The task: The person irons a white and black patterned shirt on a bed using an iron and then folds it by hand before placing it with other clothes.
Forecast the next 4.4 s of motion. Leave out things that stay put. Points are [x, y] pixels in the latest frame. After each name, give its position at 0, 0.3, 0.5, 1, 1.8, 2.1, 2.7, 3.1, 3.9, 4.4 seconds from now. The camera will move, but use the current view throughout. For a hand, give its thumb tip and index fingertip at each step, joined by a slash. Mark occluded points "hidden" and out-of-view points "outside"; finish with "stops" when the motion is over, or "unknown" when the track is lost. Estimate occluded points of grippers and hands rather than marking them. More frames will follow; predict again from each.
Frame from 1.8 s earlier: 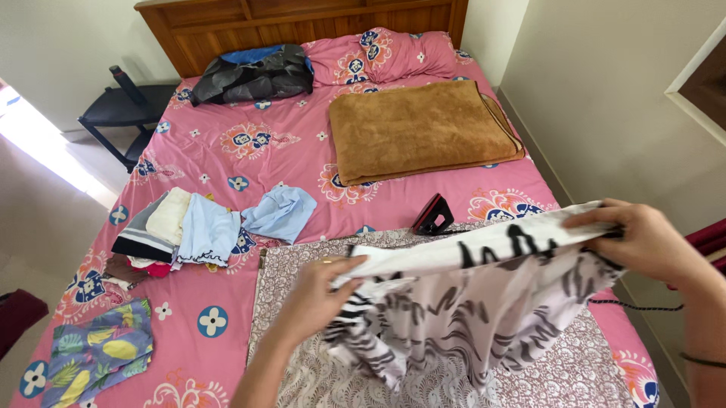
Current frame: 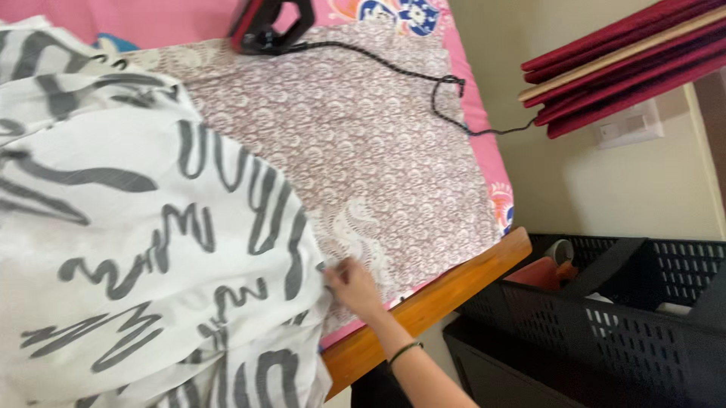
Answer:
white and black patterned shirt: [153, 232] [119, 250] [110, 250] [135, 255] [146, 266] [148, 283] [119, 263] [109, 274] [155, 249] [166, 262]
right hand: [325, 277]/[339, 270] [296, 347]/[304, 333] [350, 289]/[342, 292] [347, 277]/[347, 285] [316, 312]/[321, 310] [372, 345]/[381, 354] [322, 210]/[324, 225] [334, 295]/[334, 296] [409, 198]/[402, 200] [406, 251]/[404, 241]

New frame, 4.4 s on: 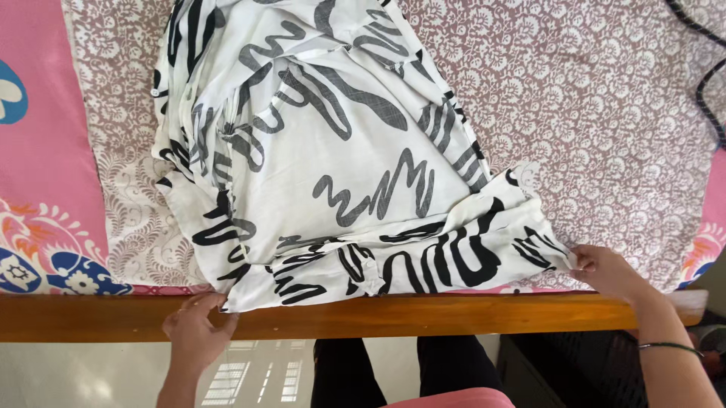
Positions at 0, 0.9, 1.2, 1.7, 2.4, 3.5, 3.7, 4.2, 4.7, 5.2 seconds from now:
white and black patterned shirt: [340, 164] [317, 161] [325, 162] [333, 163] [335, 165] [331, 148] [332, 151] [334, 175] [336, 184] [327, 172]
left hand: [238, 317]/[226, 300] [240, 306]/[231, 295] [229, 304]/[223, 297] [229, 314]/[230, 301] [193, 275]/[199, 280] [250, 242]/[250, 238] [332, 256]/[315, 247] [368, 329]/[383, 321] [348, 303]/[326, 289] [230, 282]/[225, 285]
right hand: [573, 265]/[574, 252] [414, 178]/[418, 155] [275, 281]/[250, 250] [460, 235]/[452, 226] [501, 138]/[493, 147] [558, 141]/[573, 131] [474, 215]/[474, 213] [428, 285]/[432, 263] [454, 356]/[485, 352] [482, 124]/[490, 127]

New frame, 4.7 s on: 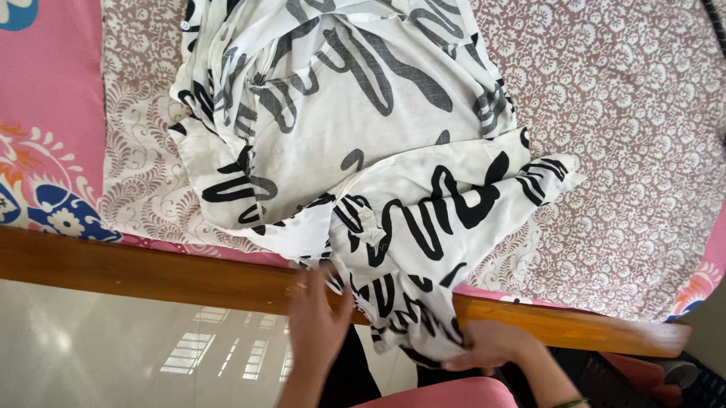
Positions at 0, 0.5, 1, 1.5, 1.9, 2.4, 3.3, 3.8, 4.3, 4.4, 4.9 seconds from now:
white and black patterned shirt: [363, 164] [354, 150] [349, 141] [344, 138] [341, 139] [342, 147] [354, 151] [354, 150] [373, 141] [357, 137] [349, 143]
left hand: [353, 290]/[331, 272] [233, 248]/[224, 250] [204, 250]/[202, 252] [185, 247]/[188, 256] [195, 245]/[193, 257] [201, 243]/[192, 244] [204, 234]/[205, 242] [197, 234]/[198, 238] [244, 164]/[240, 168] [231, 163]/[230, 166] [355, 309]/[338, 316]
right hand: [449, 358]/[479, 358] [523, 129]/[529, 133] [513, 114]/[513, 123] [549, 158]/[538, 161] [559, 277]/[559, 274] [498, 168]/[504, 145] [570, 118]/[574, 118] [485, 167]/[505, 150] [568, 105]/[575, 112] [563, 101]/[563, 112] [548, 243]/[550, 240]

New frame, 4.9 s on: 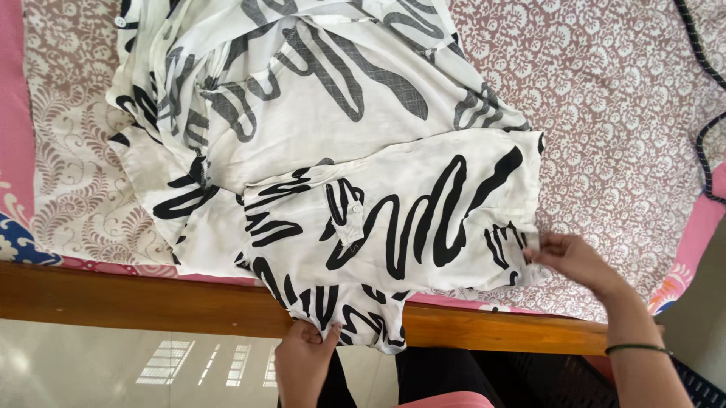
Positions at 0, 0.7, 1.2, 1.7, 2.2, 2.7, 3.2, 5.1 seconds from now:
white and black patterned shirt: [323, 159] [332, 173] [335, 156] [303, 66] [277, 20] [272, 8] [298, 40] [331, 70]
left hand: [336, 329]/[319, 337] [318, 333]/[281, 326] [294, 329]/[242, 323] outside [150, 76]/[92, 28] [112, 86]/[95, 84] [140, 194]/[135, 183] unknown
right hand: [525, 252]/[527, 248] [543, 293]/[542, 288] [521, 201]/[521, 187] outside outside outside unknown

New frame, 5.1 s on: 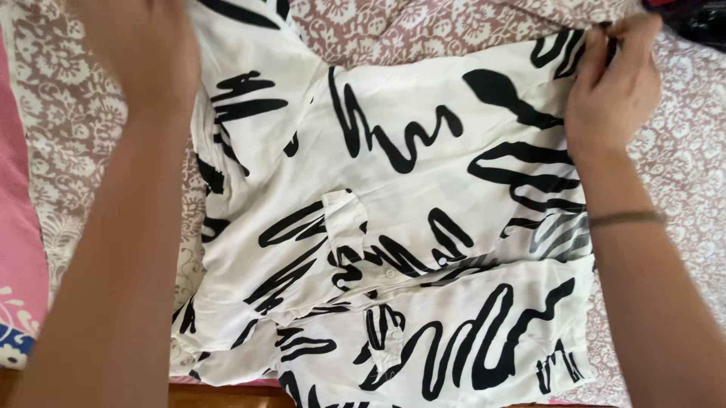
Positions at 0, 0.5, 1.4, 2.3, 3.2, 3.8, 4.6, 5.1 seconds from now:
white and black patterned shirt: [386, 210] [400, 241] [405, 246] [379, 226] [393, 186] [372, 257] [409, 353] [411, 341]
right hand: [604, 48]/[626, 33] [583, 220]/[592, 223] [602, 255]/[607, 253] [550, 176]/[568, 140] [563, 64]/[569, 48] [628, 159]/[598, 141] [586, 402]/[556, 380] outside/[513, 405]

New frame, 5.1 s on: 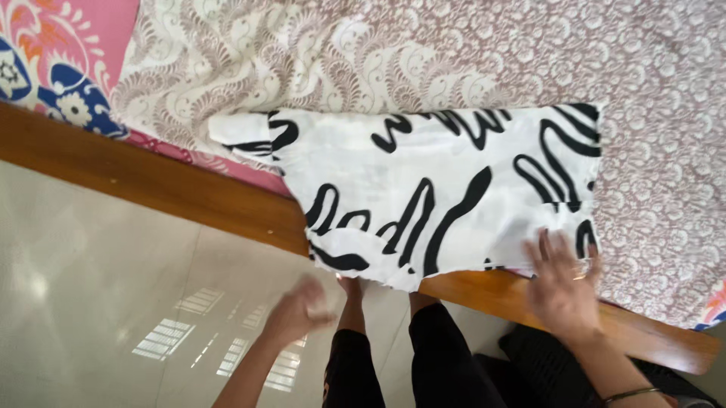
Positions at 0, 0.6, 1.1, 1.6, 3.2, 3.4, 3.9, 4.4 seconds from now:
white and black patterned shirt: [425, 187] [422, 189] [450, 187] [469, 179] [465, 148] [474, 107] [470, 58] [474, 32]
left hand: [342, 325]/[328, 299] [345, 321]/[341, 290] [472, 242]/[470, 261] [448, 171]/[438, 165] [363, 124]/[367, 105] [373, 38]/[373, 30] outside unknown
right hand: [537, 279]/[526, 243] [414, 316]/[388, 298] [530, 263]/[566, 241] [562, 208]/[565, 204] [585, 145]/[581, 135] [602, 116]/[601, 99] [631, 34]/[641, 26] outside/[720, 20]

